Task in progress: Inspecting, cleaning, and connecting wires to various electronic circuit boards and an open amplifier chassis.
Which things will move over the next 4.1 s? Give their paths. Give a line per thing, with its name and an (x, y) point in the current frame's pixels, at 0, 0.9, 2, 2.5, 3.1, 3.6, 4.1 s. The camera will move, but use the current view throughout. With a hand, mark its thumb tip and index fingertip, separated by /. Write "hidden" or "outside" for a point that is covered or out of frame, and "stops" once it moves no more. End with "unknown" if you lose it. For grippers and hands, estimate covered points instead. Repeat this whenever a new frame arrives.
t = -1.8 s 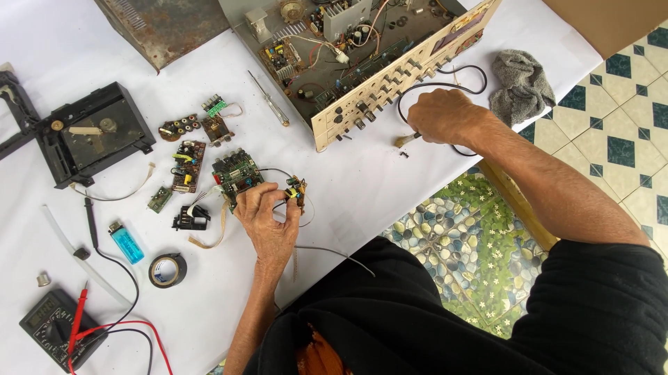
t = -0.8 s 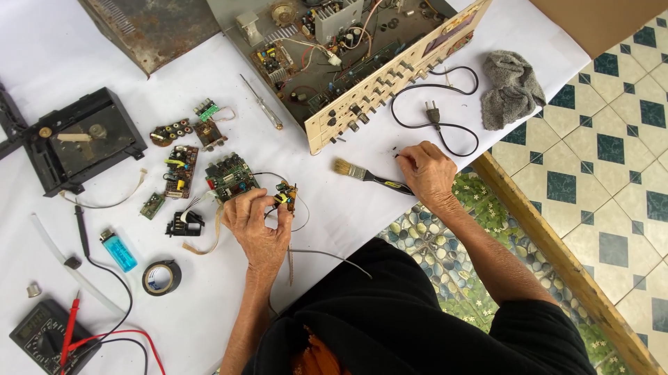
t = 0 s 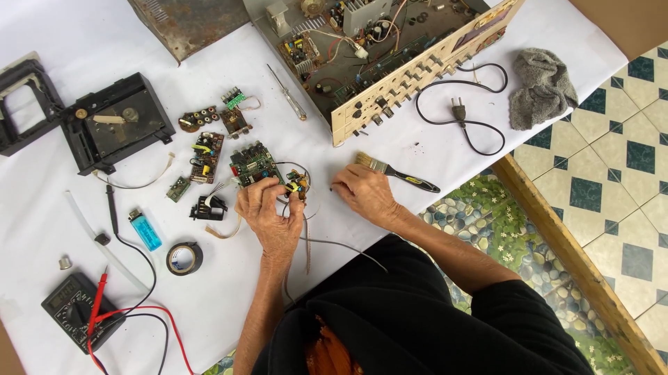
left hand: (291, 191)/(287, 195) (292, 194)/(288, 197) (295, 193)/(290, 196) (297, 195)/(293, 197) (283, 197)/(277, 201) (315, 197)/(318, 195) (303, 198)/(305, 199)
right hand: (339, 181)/(338, 179) (422, 143)/(424, 143) (363, 189)/(360, 199) (359, 193)/(357, 203) (357, 173)/(355, 177) (320, 192)/(322, 195) (331, 189)/(330, 188)

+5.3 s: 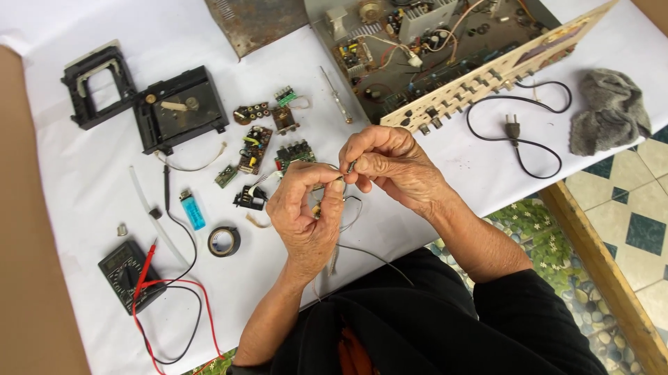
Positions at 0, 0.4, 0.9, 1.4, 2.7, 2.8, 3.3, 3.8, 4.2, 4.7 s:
tiny black L-shaped component: (350, 168) (332, 178) (327, 186) (320, 188) (318, 197) (318, 196) (316, 197) (311, 194) (308, 192) (315, 196)
tiny dark cylindrical component: (340, 177) (325, 184) (322, 187) (316, 192) (312, 199) (312, 198) (312, 197) hidden hidden hidden
left hand: (337, 175)/(337, 177) (321, 181)/(323, 181) (318, 185)/(320, 182) (314, 193)/(318, 189) (309, 199)/(309, 193) (309, 200)/(309, 194) (313, 198)/(313, 193) (307, 193)/(306, 189) (303, 193)/(303, 188) (308, 194)/(308, 192)
right hand: (353, 161)/(348, 157) (336, 172)/(332, 166) (332, 180)/(331, 174) (324, 184)/(321, 176) (324, 196)/(319, 187) (324, 194)/(320, 187) (325, 189)/(325, 185) (325, 194)/(317, 199) (319, 195)/(313, 194) (319, 199)/(317, 195)

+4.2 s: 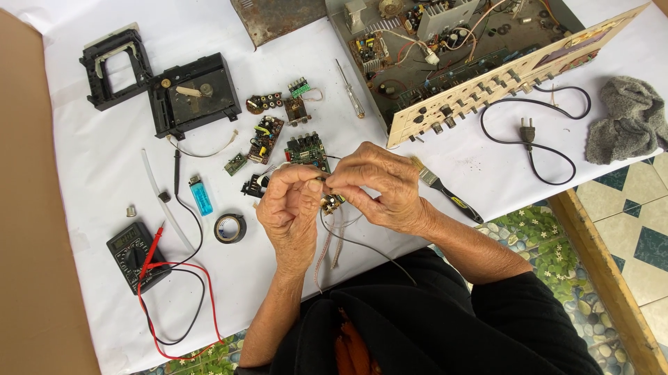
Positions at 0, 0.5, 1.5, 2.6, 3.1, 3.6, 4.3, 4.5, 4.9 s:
tiny black L-shaped component: (323, 179) (327, 185) (322, 179) (324, 198) (325, 208) (327, 211) (329, 216) stops
left hand: (317, 180)/(317, 175) (320, 182)/(320, 181) (324, 182)/(323, 181) (322, 197)/(317, 189) (321, 205)/(313, 199) (324, 208)/(321, 204) (322, 211)/(325, 215) stops
right hand: (333, 183)/(328, 181) (331, 188)/(330, 183) (322, 178)/(320, 176) (330, 194)/(331, 192) (333, 205)/(332, 203) (333, 205)/(328, 204) (334, 212)/(332, 213) stops

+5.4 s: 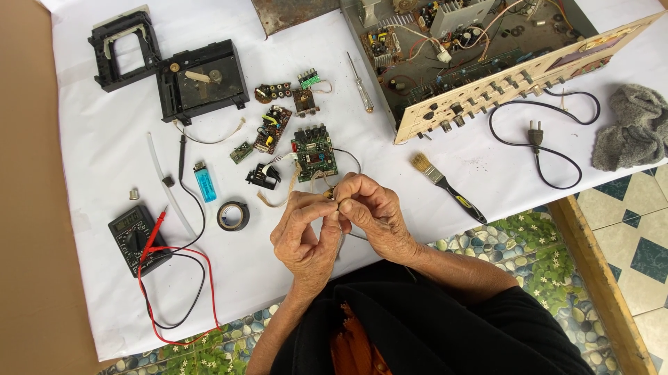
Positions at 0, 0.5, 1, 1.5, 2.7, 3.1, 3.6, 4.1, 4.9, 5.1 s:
left hand: (333, 203)/(335, 206) (333, 204)/(336, 207) (336, 203)/(336, 204) (335, 202)/(337, 202) (334, 209)/(328, 205) (340, 206)/(337, 204) (350, 209)/(345, 205) stops
right hand: (342, 201)/(340, 205) (345, 200)/(342, 206) (345, 199)/(341, 205) (342, 199)/(341, 201) (362, 191)/(368, 188) (355, 202)/(352, 197) (349, 206)/(356, 200) stops

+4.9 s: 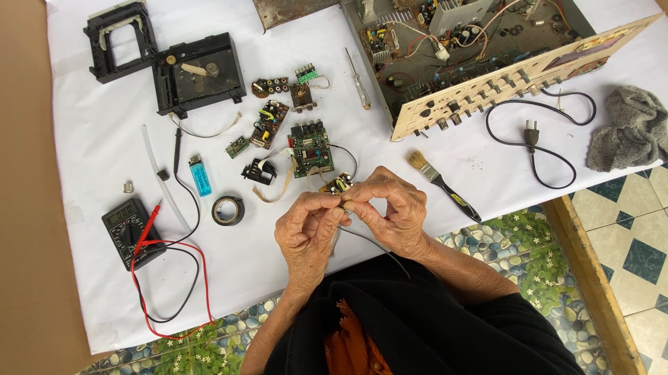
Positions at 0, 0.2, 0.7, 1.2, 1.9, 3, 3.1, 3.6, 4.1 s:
tiny black L-shaped component: (342, 204) (343, 205) (345, 204) (345, 207) (349, 209) (334, 204) (348, 205) (358, 199) hidden
left hand: (340, 206)/(339, 201) (340, 207)/(339, 201) (342, 207)/(341, 200) (344, 209)/(339, 203) (345, 210)/(344, 205) (330, 205)/(329, 201) (345, 203)/(343, 198) (353, 208)/(355, 198) (309, 225)/(313, 220)
right hand: (345, 201)/(353, 198) (345, 200)/(354, 197) (347, 200)/(356, 195) (344, 203)/(353, 202) (352, 201)/(358, 202) (397, 165)/(395, 159) (386, 184)/(387, 176) (362, 196)/(357, 190) (347, 124)/(348, 132)

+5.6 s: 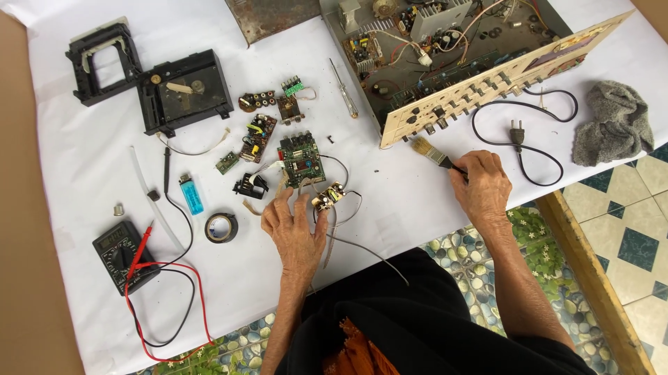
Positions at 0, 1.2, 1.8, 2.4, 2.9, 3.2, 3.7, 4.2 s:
small yellow power circuit board with wires: (329, 197) (311, 188) (262, 189) (241, 195) (217, 164) (218, 171) (220, 167) (225, 166)
left hand: (324, 210)/(307, 198) (307, 200)/(297, 191) (262, 193)/(250, 193) (237, 200)/(225, 202) (216, 170)/(203, 156) (217, 179)/(206, 168) (215, 180)/(202, 178) (220, 178)/(206, 176)
right hand: (453, 172)/(459, 168) (319, 191)/(315, 171) (308, 189)/(307, 157) (317, 177)/(312, 184) (271, 132)/(274, 137) (248, 139)/(251, 143) (240, 141)/(244, 143) (250, 140)/(255, 142)

